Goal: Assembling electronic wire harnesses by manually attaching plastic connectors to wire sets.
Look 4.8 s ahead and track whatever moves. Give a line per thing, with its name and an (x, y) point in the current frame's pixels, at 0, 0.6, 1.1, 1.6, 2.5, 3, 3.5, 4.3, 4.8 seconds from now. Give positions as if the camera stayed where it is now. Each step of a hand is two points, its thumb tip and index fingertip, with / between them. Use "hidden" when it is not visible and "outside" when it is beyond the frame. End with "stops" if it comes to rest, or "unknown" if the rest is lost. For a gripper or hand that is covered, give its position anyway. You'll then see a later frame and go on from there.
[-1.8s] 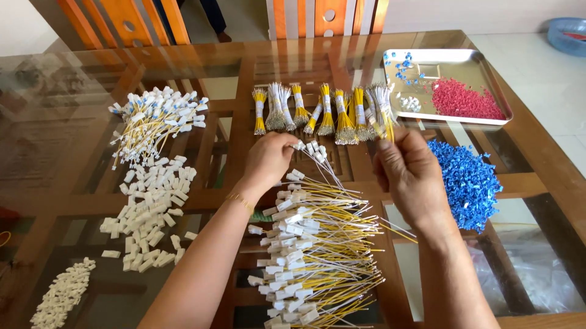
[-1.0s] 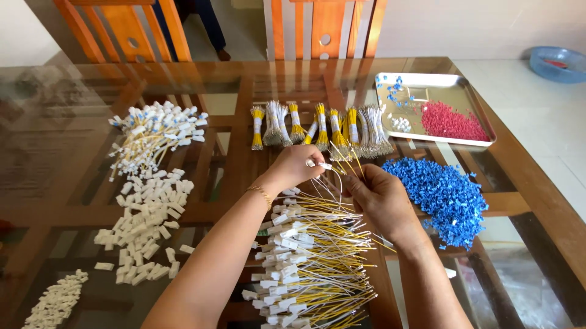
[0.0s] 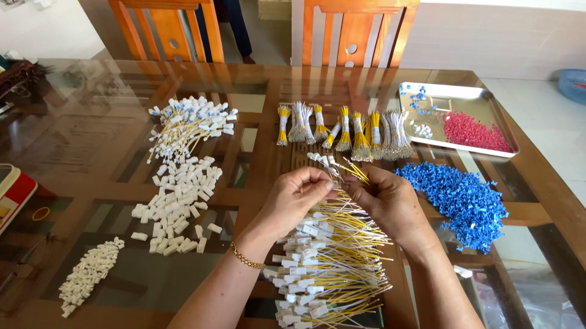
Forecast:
bunch of loose yellow wires: (357, 173) (362, 172) (357, 172) (353, 171) (386, 145) (380, 158) (360, 169) (351, 173) (357, 171)
white connector with wire: hidden hidden hidden hidden (329, 159) (331, 161) (342, 174) (334, 186) (334, 180)
left hand: (331, 186)/(333, 183) (321, 175)/(329, 170) (322, 178)/(329, 172) (325, 181)/(330, 177) (327, 152)/(334, 154) (331, 166)/(331, 161) (338, 178)/(339, 174) (335, 181)/(337, 180) (327, 174)/(335, 171)
right hand: (346, 191)/(346, 189) (348, 186)/(350, 189) (346, 190)/(349, 191) (343, 187)/(348, 196) (376, 163)/(381, 168) (374, 171)/(374, 173) (351, 182)/(349, 184) (344, 188)/(346, 191) (349, 188)/(351, 188)

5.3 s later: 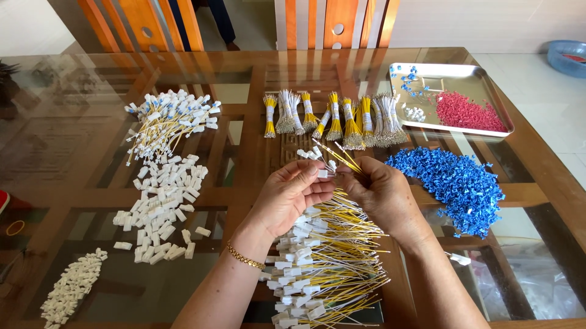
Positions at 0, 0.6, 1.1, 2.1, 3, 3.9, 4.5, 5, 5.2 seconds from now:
bunch of loose yellow wires: (347, 161) (338, 163) (361, 140) (356, 147) (344, 158) (342, 160) (359, 149) (368, 145) (373, 147)
white connector with wire: (322, 173) (323, 174) (313, 186) hidden hidden hidden hidden hidden hidden
white connector with wire: hidden hidden hidden (327, 145) (318, 165) (320, 170) (313, 180) hidden hidden
left hand: (314, 168)/(321, 164) (317, 170)/(321, 165) (312, 185)/(315, 179) (324, 145)/(328, 140) (316, 168)/(319, 157) (313, 168)/(320, 160) (309, 176)/(315, 172) (312, 150)/(320, 147) (315, 148)/(322, 151)
right hand: (338, 183)/(340, 181) (336, 180)/(337, 181) (364, 157)/(363, 161) (359, 162)/(361, 164) (341, 179)/(344, 175) (340, 180)/(346, 184) (355, 161)/(355, 165) (368, 155)/(370, 153) (358, 159)/(359, 156)

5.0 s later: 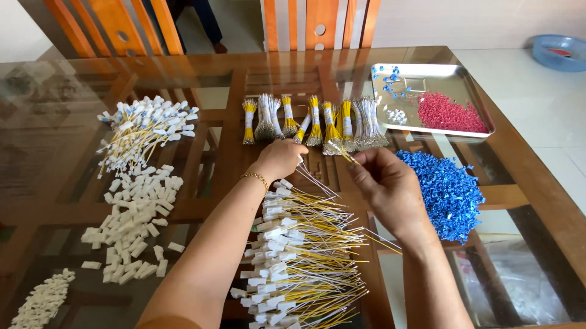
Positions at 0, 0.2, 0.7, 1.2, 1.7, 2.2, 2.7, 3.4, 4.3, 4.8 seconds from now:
bunch of loose yellow wires: (349, 157) (354, 159) (356, 160) (342, 171) (326, 180) (320, 184) (322, 177) (364, 150) (334, 168) (319, 182)
white connector with wire: (299, 159) (304, 162) (307, 164) (302, 174) (295, 187) (299, 191) (296, 191) (285, 187) hidden hidden
white connector with wire: hidden hidden hidden hidden (296, 171) (296, 171) (296, 171) (296, 171) (304, 174) (295, 190)
left hand: (297, 158)/(306, 155) (300, 156)/(307, 158) (304, 166)/(309, 163) (300, 170)/(309, 164) (285, 178)/(300, 175) (290, 185)/(299, 183) (287, 183)/(298, 181) (279, 193)/(281, 181) (303, 175)/(307, 162) (286, 185)/(294, 181)
right hand: (349, 168)/(351, 165) (339, 172)/(340, 168) (337, 175)/(336, 175) (325, 184)/(327, 186) (318, 193)/(327, 195) (315, 199)/(319, 198) (314, 202)/(316, 204) (352, 160)/(346, 170) (322, 185)/(325, 187) (313, 196)/(322, 203)

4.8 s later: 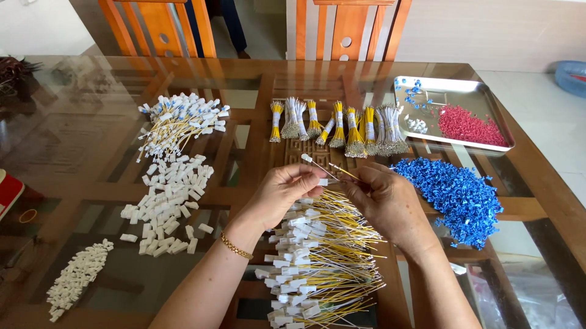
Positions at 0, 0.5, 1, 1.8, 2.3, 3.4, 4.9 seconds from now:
bunch of loose yellow wires: (348, 174) (347, 174) (347, 166) (352, 168) (352, 166) (331, 182) hidden
white connector with wire: (322, 182) (323, 184) (324, 182) (309, 180) hidden hidden hidden
white connector with wire: (307, 158) (307, 158) (307, 158) (307, 158) (311, 158) (321, 179) (312, 175)
left hand: (316, 176)/(322, 174) (317, 178)/(323, 175) (318, 175)/(323, 172) (306, 173)/(310, 169) (309, 162)/(309, 158) (315, 179)/(316, 166) (300, 182)/(303, 167)
right hand: (342, 186)/(350, 193) (343, 192)/(351, 198) (344, 190)/(344, 190) (356, 184)/(354, 178) (358, 180)/(355, 176) (337, 188)/(338, 186) (458, 268)/(459, 250)

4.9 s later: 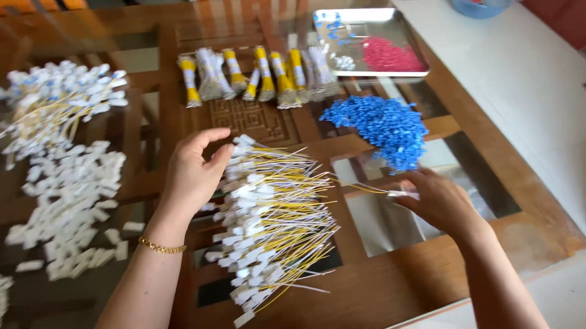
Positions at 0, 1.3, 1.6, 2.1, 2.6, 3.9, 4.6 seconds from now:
pile of yellow and white wire harnesses: (273, 219) (273, 219) (273, 219) (271, 212) (257, 155) (253, 144) (253, 144)
two-wire harness with white connector: (399, 194) (206, 139) (230, 166) hidden hidden hidden hidden
two-wire harness with white connector: hidden hidden hidden hidden hidden (246, 199) (268, 186)
left hand: (232, 150)/(232, 132) (210, 150)/(210, 133) (235, 176)/(235, 156) (292, 319)/(291, 272) (271, 213)/(279, 191) (238, 207)/(232, 211) (263, 179)/(260, 177)
right hand: (397, 200)/(396, 184) (311, 164)/(310, 146) (277, 216)/(280, 183) (257, 174)/(259, 147) (292, 135)/(284, 117) (394, 178)/(401, 177) (318, 198)/(318, 189)

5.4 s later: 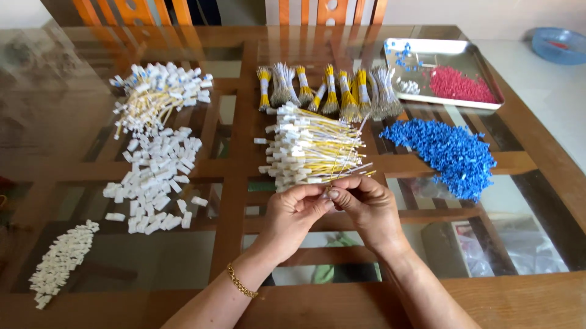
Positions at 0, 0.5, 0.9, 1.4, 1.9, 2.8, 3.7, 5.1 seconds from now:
two-wire harness with white connector: (328, 192) (320, 192) (324, 194) (322, 193) (328, 205) (308, 240) stops
two-wire harness with white connector: hidden hidden hidden hidden hidden (296, 199) (319, 187) (315, 187)
small blue plastic clip: (331, 190) (326, 189) (328, 191) (327, 191) (329, 205) (316, 240) stops
small blue plastic clip: hidden hidden hidden hidden hidden (437, 160) (325, 186) (319, 186)
left hand: (332, 198)/(333, 189) (327, 201)/(326, 187) (331, 205)/(329, 190) (324, 199)/(324, 186) (322, 215)/(328, 208) (295, 204)/(289, 199) (324, 194)/(330, 189) (313, 193)/(318, 175)
right hand: (327, 193)/(333, 187) (327, 193)/(331, 187) (329, 193)/(331, 187) (325, 201)/(326, 190) (412, 168)/(411, 155) (442, 161)/(446, 167) (323, 188)/(326, 182) (318, 195)/(319, 181)

